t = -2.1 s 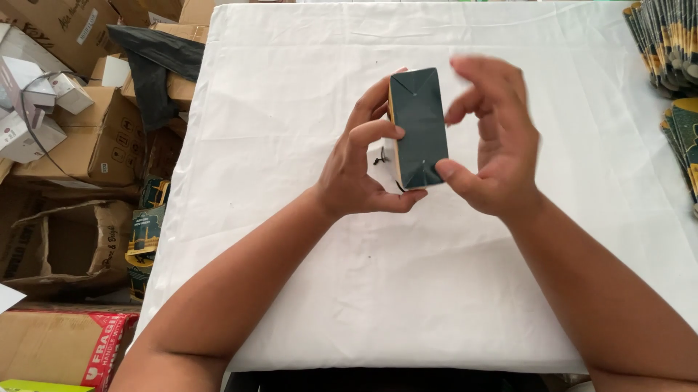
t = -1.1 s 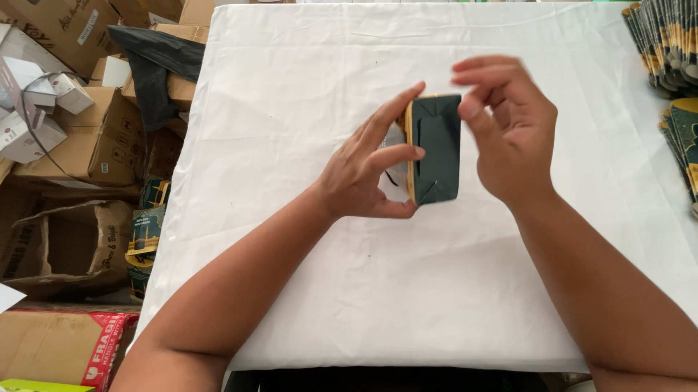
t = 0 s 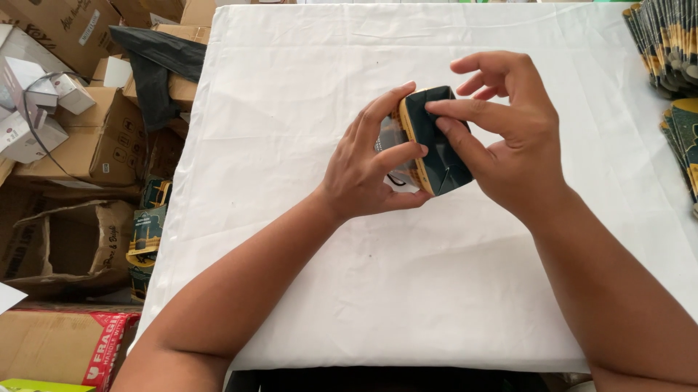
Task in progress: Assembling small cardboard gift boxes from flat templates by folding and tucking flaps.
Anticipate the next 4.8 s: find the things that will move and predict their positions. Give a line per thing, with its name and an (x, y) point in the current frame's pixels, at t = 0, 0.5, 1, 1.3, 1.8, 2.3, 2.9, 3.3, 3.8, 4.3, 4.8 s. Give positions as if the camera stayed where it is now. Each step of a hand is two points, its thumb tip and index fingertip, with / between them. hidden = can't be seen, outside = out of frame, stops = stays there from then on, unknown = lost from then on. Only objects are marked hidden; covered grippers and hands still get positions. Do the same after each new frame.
green and gold gift box with cord handle: (428, 142) (422, 117) (425, 121) (425, 128) (433, 138) (436, 77) (428, 143) (415, 125) (411, 140) (425, 133) (414, 135)
left hand: (436, 180)/(423, 148) (408, 146)/(371, 79) (392, 131)/(361, 88) (390, 132)/(369, 88) (400, 138)/(402, 128) (348, 80)/(337, 79) (429, 163)/(411, 120) (428, 181)/(393, 95) (427, 176)/(406, 105) (425, 175)/(403, 102) (422, 174)/(401, 101)
right hand: (445, 112)/(431, 108) (444, 139)/(457, 55) (451, 140)/(507, 53) (451, 142)/(501, 80) (459, 151)/(483, 128) (462, 115)/(500, 27) (442, 120)/(477, 44) (403, 186)/(427, 75) (400, 171)/(401, 139) (498, 157)/(466, 90) (442, 134)/(432, 106)

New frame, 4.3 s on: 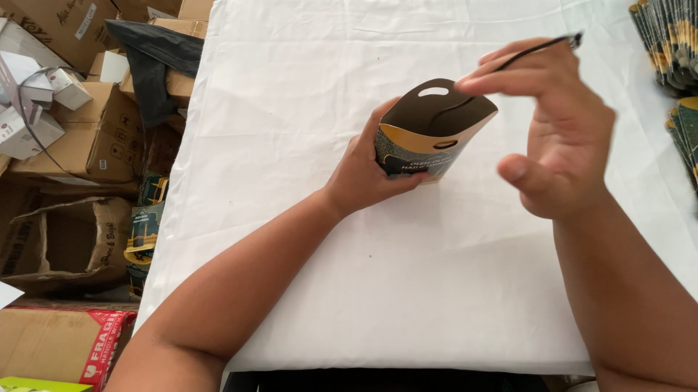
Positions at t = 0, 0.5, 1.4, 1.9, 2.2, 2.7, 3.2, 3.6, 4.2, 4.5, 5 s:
green and gold gift box with cord handle: (428, 133) (417, 134) (425, 141) (426, 140) (428, 140) (425, 137) (422, 135) (422, 149) (420, 166) (420, 163) (426, 168)
left hand: (427, 176)/(406, 100) (425, 174)/(404, 100) (401, 146)/(404, 118) (389, 130)/(413, 127) (407, 140)/(396, 127) (390, 122)/(383, 117) (402, 124)/(398, 105) (405, 152)/(425, 115) (393, 130)/(415, 135) (390, 124)/(419, 139) (394, 131)/(421, 109)
right hand: (506, 161)/(473, 89) (446, 134)/(436, 105) (463, 148)/(451, 113) (461, 148)/(455, 118) (457, 147)/(462, 125) (459, 146)/(496, 120) (454, 197)/(479, 146) (439, 189)/(439, 159) (449, 172)/(458, 136) (449, 172)/(457, 138) (475, 153)/(480, 145)

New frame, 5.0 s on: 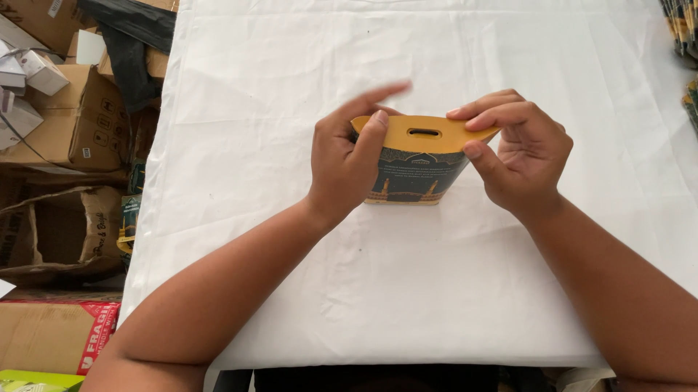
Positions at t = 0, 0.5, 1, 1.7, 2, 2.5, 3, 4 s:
green and gold gift box with cord handle: (414, 157) (418, 160) (421, 162) (423, 161) (418, 160) (415, 160) (415, 164) (382, 102)
left hand: (378, 116)/(408, 89) (377, 116)/(403, 120) (375, 122)/(403, 124) (379, 128)/(394, 144) (381, 127)/(398, 134) (428, 162)/(416, 125) (380, 117)/(404, 105) (329, 68)/(307, 53)
right hand: (468, 139)/(474, 129) (488, 134)/(469, 115) (489, 133)/(468, 122) (504, 133)/(468, 127) (495, 130)/(462, 135) (437, 142)/(437, 142) (421, 80)/(409, 64) (407, 147)/(430, 87)

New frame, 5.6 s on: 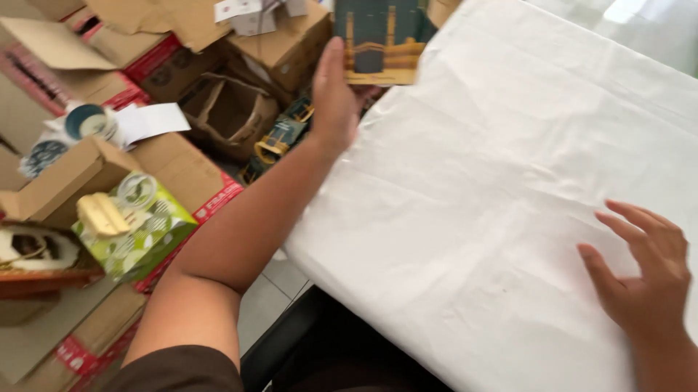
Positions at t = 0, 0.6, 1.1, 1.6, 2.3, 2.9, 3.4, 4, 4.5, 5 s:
green and gold gift box with cord handle: (382, 38) (282, 99) (313, 142) hidden hidden hidden hidden hidden hidden hidden
green and gold gift box template: hidden hidden hidden hidden outside outside outside (658, 172) (662, 195) (694, 202)
left hand: (341, 48)/(350, 39) (250, 111)/(235, 123) (303, 71)/(305, 65) (583, 207)/(596, 185) (582, 243)/(601, 217) (585, 244)/(604, 218) (631, 198)/(639, 145) (610, 167)/(610, 165) (568, 157)/(606, 153) (612, 178)/(623, 176)

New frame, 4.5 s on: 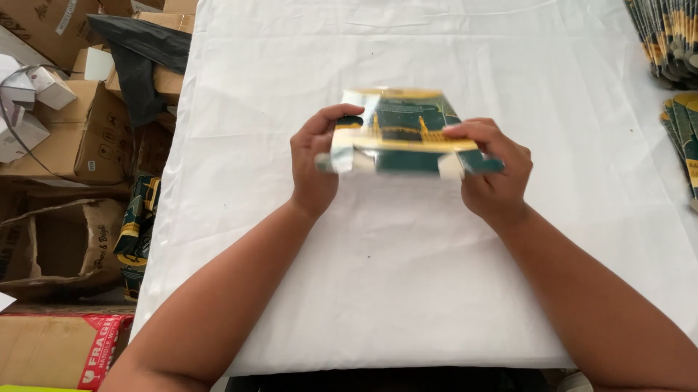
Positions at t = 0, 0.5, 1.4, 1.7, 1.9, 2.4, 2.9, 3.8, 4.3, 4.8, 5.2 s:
green and gold gift box template: (401, 133) (417, 129) (416, 127) (412, 123) (414, 131) (416, 148) (418, 148) (421, 151) (417, 152) (433, 143) (439, 141)
left hand: (335, 133)/(359, 113) (363, 140)/(373, 131) (439, 213)/(386, 101) (418, 177)/(366, 101) (420, 179)/(368, 108) (396, 173)/(390, 123) (390, 157)/(397, 143) (378, 151)/(389, 138) (368, 141)/(380, 126) (417, 190)/(434, 156) (432, 191)/(436, 164)
right hand: (462, 146)/(447, 131) (462, 138)/(446, 110) (424, 172)/(431, 108) (430, 161)/(512, 89) (432, 186)/(478, 153) (436, 164)/(424, 124) (445, 139)/(406, 134) (462, 152)/(469, 141) (461, 161)/(474, 147) (456, 193)/(471, 170) (481, 186)/(495, 186)

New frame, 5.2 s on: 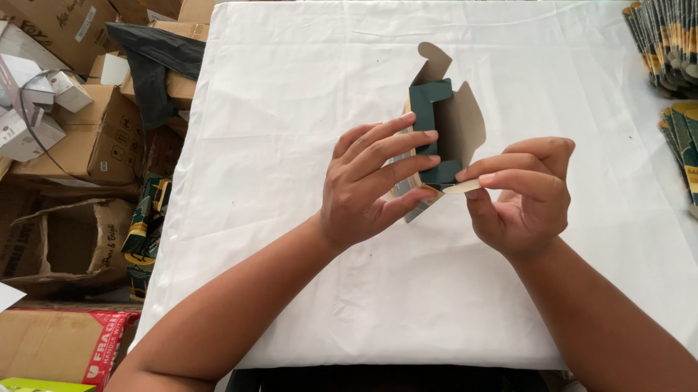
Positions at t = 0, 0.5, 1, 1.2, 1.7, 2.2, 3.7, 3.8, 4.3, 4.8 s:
green and gold gift box template: (436, 139) (434, 136) (434, 132) (432, 131) (422, 131) (418, 136) (430, 150) stops
left hand: (430, 188)/(434, 163) (418, 177)/(413, 166) (410, 172)/(422, 170) (414, 174)/(423, 175) (429, 176)/(436, 169) (373, 142)/(386, 102) (425, 180)/(408, 175) (419, 175)/(409, 178) (422, 180)/(410, 170) (420, 191)/(430, 183)
right hand: (476, 184)/(490, 184) (454, 176)/(449, 154) (449, 181)/(440, 162) (449, 182)/(442, 172) (446, 186)/(462, 172) (472, 139)/(462, 131) (452, 196)/(454, 184) (451, 195)/(452, 181) (455, 191)/(446, 179) (454, 191)/(440, 184)

